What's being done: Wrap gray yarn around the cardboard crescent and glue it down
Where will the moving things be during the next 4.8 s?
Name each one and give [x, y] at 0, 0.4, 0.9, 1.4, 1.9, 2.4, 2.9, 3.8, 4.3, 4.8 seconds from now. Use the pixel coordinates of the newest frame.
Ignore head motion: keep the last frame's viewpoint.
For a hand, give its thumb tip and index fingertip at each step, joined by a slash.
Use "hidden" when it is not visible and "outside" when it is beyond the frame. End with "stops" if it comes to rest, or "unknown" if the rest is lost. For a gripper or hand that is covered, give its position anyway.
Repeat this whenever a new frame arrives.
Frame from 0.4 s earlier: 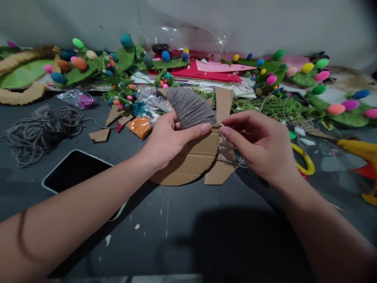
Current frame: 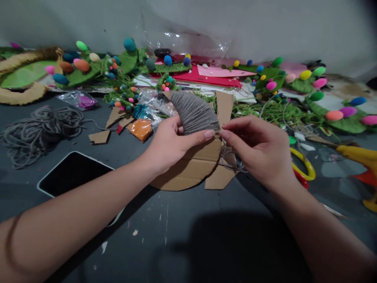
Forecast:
loose strand of gray yarn: [229, 156] [229, 155] [232, 162] [232, 163] [232, 162] [232, 162] [231, 163] [231, 162] [233, 162] [235, 158]
right hand: [223, 134]/[224, 132] [224, 131]/[227, 134] [222, 127]/[224, 135] [224, 127]/[222, 135] [226, 125]/[221, 137] [222, 127]/[221, 136] [216, 131]/[220, 136] [217, 131]/[220, 137] [228, 120]/[221, 136] [236, 117]/[238, 134]

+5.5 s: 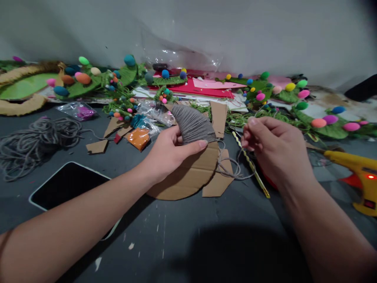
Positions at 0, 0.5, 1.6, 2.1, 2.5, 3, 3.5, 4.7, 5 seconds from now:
red and yellow handled scissors: [288, 168] [288, 168] [288, 168] [288, 168] [288, 168] [288, 168] [268, 161] [257, 181] [252, 190]
left hand: [210, 142]/[204, 134] [210, 142]/[205, 134] [210, 144]/[205, 135] [210, 144]/[205, 135] [211, 143]/[204, 135] [210, 143]/[204, 134] [207, 142]/[202, 134] [205, 140]/[197, 134] [203, 139]/[195, 133]
right hand: [248, 121]/[247, 131] [237, 124]/[238, 136] [210, 143]/[212, 145] [212, 142]/[212, 145] [230, 124]/[230, 136] [247, 120]/[253, 141] [277, 175]/[279, 166] unknown

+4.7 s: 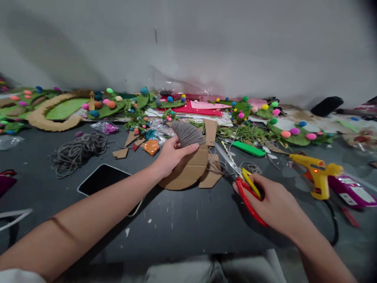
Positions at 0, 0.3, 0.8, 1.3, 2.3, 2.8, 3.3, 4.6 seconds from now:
cardboard crescent wrapped in gray yarn: [191, 155] [191, 155] [192, 154] [191, 154] [194, 153] [176, 157] [167, 161] [198, 165]
red and yellow handled scissors: [235, 173] [230, 177] [228, 177] [224, 176] [254, 158] [244, 160] [256, 175] [256, 175]
left hand: [199, 146]/[194, 142] [197, 145]/[192, 142] [197, 143]/[193, 141] [196, 142]/[192, 140] [197, 141]/[194, 140] [181, 131]/[206, 134] [181, 143]/[191, 137] [187, 156]/[186, 157]

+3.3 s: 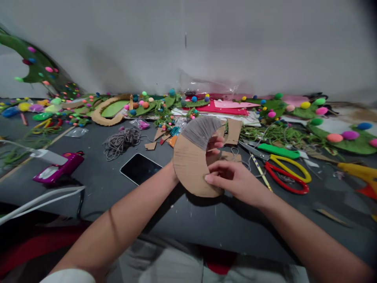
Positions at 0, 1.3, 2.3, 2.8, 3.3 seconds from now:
cardboard crescent wrapped in gray yarn: [191, 155] [219, 163] [215, 176] [215, 178] [205, 148]
left hand: [204, 139]/[214, 134] [209, 151]/[208, 153] [221, 158]/[219, 163] [222, 160]/[220, 165] [190, 118]/[206, 136]
right hand: [204, 183]/[207, 178] [228, 148]/[233, 157] [226, 160]/[227, 163] [222, 161]/[222, 163] [235, 156]/[238, 149]

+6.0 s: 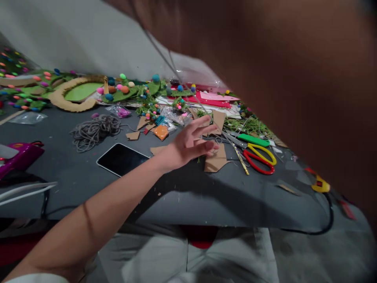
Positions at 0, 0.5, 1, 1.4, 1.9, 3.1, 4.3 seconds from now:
cardboard crescent wrapped in gray yarn: [190, 149] [190, 149] [190, 149] [190, 149] [190, 149] [190, 149] [206, 120]
loose strand of gray yarn: [181, 83] [181, 109] [217, 141] [202, 145] [207, 147] [198, 133] [200, 131]
left hand: [216, 145]/[216, 121] [186, 112]/[198, 129] [204, 139]/[201, 149] [203, 143]/[203, 148] [204, 150]/[203, 153] [176, 126]/[175, 129] [190, 137]/[198, 124]

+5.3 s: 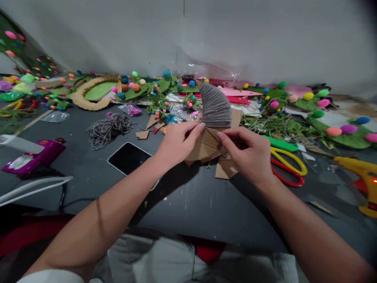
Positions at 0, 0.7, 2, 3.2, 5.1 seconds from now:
cardboard crescent wrapped in gray yarn: [212, 132] [212, 133] [225, 161] [219, 184] [231, 184]
loose strand of gray yarn: [213, 132] [230, 133] [233, 154] [216, 154] [236, 186]
left hand: [205, 127]/[194, 141] [200, 126]/[191, 140] [214, 147]/[203, 157] [219, 170]/[213, 169] [222, 167]/[217, 162]
right hand: [220, 136]/[220, 139] [234, 132]/[234, 135] [227, 159]/[224, 156] [212, 153]/[221, 167] unknown

